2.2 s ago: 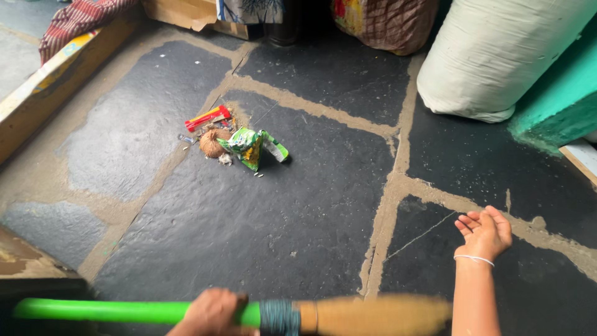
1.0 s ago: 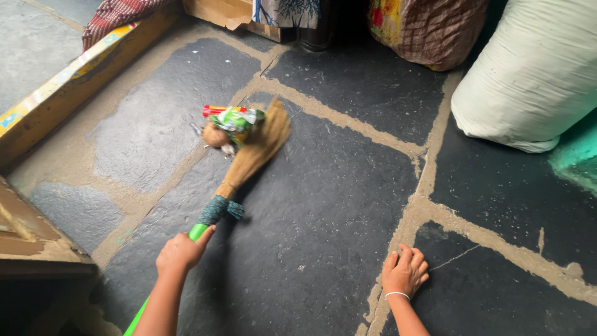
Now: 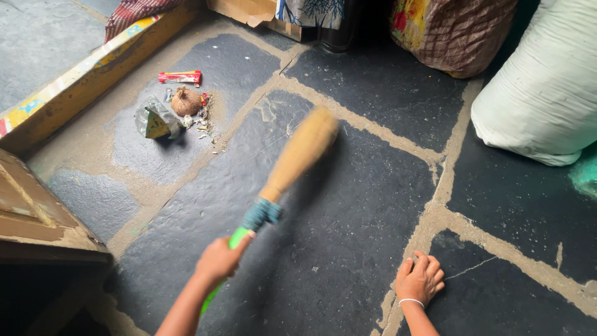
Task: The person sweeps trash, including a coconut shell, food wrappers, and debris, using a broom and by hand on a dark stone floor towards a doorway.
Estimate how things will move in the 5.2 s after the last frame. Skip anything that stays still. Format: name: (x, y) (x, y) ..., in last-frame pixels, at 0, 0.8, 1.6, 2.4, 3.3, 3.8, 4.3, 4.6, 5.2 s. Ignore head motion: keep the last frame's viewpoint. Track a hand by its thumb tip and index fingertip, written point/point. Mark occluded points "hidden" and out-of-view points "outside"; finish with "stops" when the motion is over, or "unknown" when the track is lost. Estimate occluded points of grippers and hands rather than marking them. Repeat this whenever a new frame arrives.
straw broom with green handle: (258, 214) (197, 148) (191, 166) (205, 174) (194, 168) (306, 195) (433, 157) (346, 308) (288, 241)
left hand: (252, 235)/(238, 258) (197, 164)/(168, 179) (188, 182)/(168, 199) (194, 192)/(173, 198) (186, 188)/(166, 197) (281, 201)/(286, 219) (197, 141)/(197, 142) (150, 147)/(143, 145) (179, 171)/(169, 164)
right hand: (408, 260)/(416, 254) (404, 259)/(412, 252) (407, 263)/(416, 255) (407, 263)/(416, 256) (406, 265)/(416, 258) (294, 220)/(292, 209) (411, 180)/(425, 178) (354, 330)/(358, 299) (310, 268)/(308, 239)

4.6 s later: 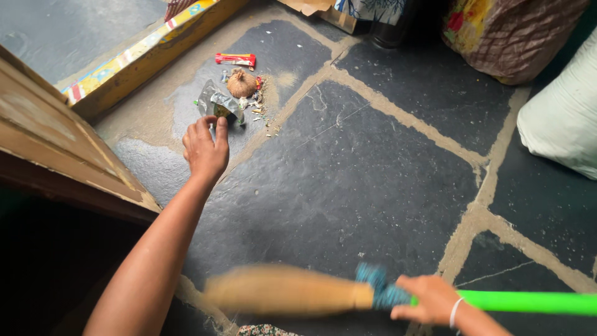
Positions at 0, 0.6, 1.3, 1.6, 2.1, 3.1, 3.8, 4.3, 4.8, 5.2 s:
straw broom with green handle: (387, 295) (339, 226) (335, 184) (333, 157) (281, 180) (228, 174) (393, 175) outside outside outside
brown coconut shell: (242, 85) (242, 85) (242, 85) (257, 67) stops
green and silver foil snack packet: (219, 103) (219, 103) (219, 103) (235, 67) (239, 80) stops
pile of small scraps and debris: (257, 107) (257, 107) (257, 107) (268, 80) (270, 91) stops
left hand: (224, 122)/(214, 119) (244, 148)/(233, 140) (278, 200)/(276, 191) (285, 217)/(273, 171) (286, 215)/(273, 175) (283, 211)/(275, 171) (291, 197)/(271, 172) (490, 279)/(484, 254) outside outside
right hand: (395, 315)/(398, 288) (358, 253)/(358, 226) (346, 206)/(360, 191) (336, 182)/(356, 175) (299, 198)/(310, 188) (244, 182)/(259, 172) (383, 201)/(386, 213) outside outside outside

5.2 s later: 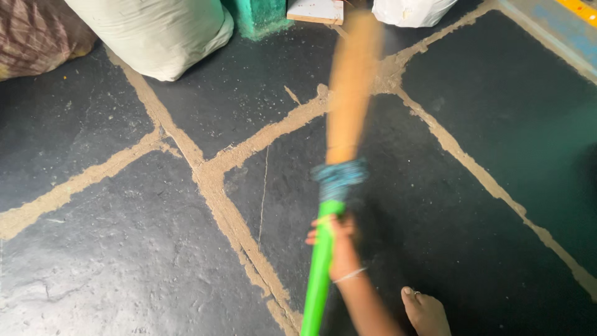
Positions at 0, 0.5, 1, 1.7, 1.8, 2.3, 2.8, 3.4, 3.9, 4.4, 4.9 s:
straw broom with green handle: (337, 179) (381, 193) (287, 166) (234, 171) (191, 215) (326, 160) (164, 237) (70, 207) (155, 145) (71, 259) (100, 162)
left hand: (337, 255)/(339, 249) (336, 260)/(342, 256) (199, 255)/(166, 237) (213, 294)/(168, 248) (213, 292)/(169, 247) (212, 293)/(166, 246) (213, 295)/(172, 256) (214, 292)/(172, 249) (215, 290)/(171, 245) (214, 295)/(179, 254) (211, 295)/(171, 247)
right hand: (373, 238)/(368, 239) (366, 228)/(368, 230) (298, 212)/(302, 211) (248, 201)/(251, 210) (217, 247)/(222, 249) (320, 194)/(320, 200) (205, 259)/(207, 251) (114, 236)/(121, 211) (191, 187)/(192, 176) (145, 265)/(135, 236) (135, 198)/(139, 196)

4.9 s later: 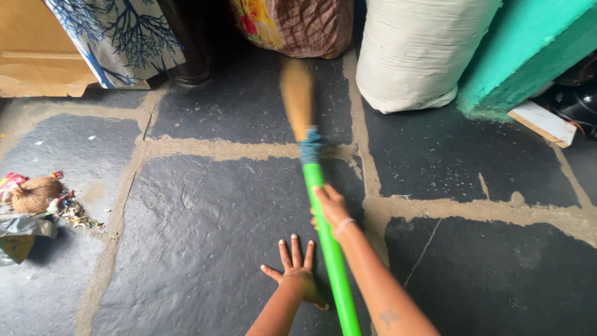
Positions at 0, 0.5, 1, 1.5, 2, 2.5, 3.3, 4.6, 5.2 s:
straw broom with green handle: (310, 147) (273, 185) (279, 205) (388, 216) (337, 226) (263, 262) outside (171, 317) outside
left hand: (327, 311)/(309, 242) (327, 310)/(308, 248) (327, 312)/(309, 242) (326, 313)/(309, 243) (283, 298)/(278, 261) (273, 289)/(259, 284) outside (179, 335)/outside outside
right hand: (315, 189)/(313, 187) (313, 233)/(310, 213) (310, 249)/(314, 229) (397, 267)/(392, 268) (363, 286)/(359, 276) (281, 314)/(282, 314) (407, 294)/(412, 271) (438, 294)/(449, 269) (565, 308)/(579, 289)

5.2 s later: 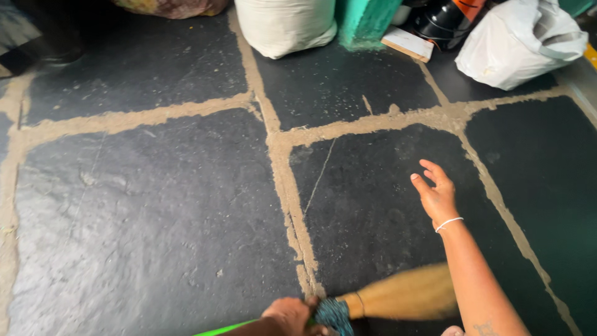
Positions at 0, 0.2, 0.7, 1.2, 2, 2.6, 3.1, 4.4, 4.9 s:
straw broom with green handle: (328, 314) (320, 303) (105, 238) (346, 212) (160, 192) (211, 194) (323, 165) (212, 123) (74, 182)
left hand: (325, 330)/(313, 300) (316, 320)/(305, 290) (124, 234)/(102, 257) (344, 221)/(327, 200) (171, 198)/(143, 205) (215, 205)/(192, 202) (326, 173)/(304, 170) (215, 128)/(202, 136) (92, 177)/(89, 195)
right hand: (413, 177)/(421, 162) (417, 191)/(424, 177) (378, 224)/(385, 211) (320, 256)/(341, 222) (325, 254)/(345, 209) (326, 255)/(345, 209) (326, 259)/(347, 213) (290, 243)/(316, 187) (288, 241)/(312, 187)

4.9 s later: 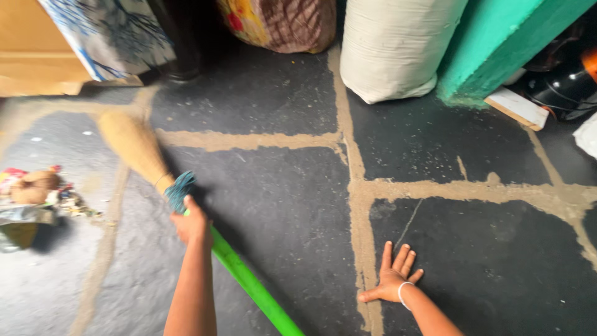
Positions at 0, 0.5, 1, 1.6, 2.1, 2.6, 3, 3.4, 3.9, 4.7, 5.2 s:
straw broom with green handle: (180, 192) (256, 169) (230, 164) (120, 244) (6, 222) (158, 216) (252, 235) (313, 231) (183, 232) (149, 275) (97, 329)
left hand: (196, 192)/(187, 206) (264, 177)/(247, 178) (240, 168)/(229, 178) (123, 256)/(97, 260) (46, 239)/(25, 228) (121, 278)/(115, 209) outside/(190, 318) outside outside outside outside
right hand: (359, 298)/(392, 244) (361, 304)/(394, 247) (358, 300)/(391, 245) (355, 284)/(371, 235) (201, 309)/(200, 260) (266, 252)/(256, 211) (286, 234)/(271, 217) (323, 220)/(301, 205) (200, 234)/(194, 212) (162, 263)/(154, 241) (116, 328)/(135, 303)

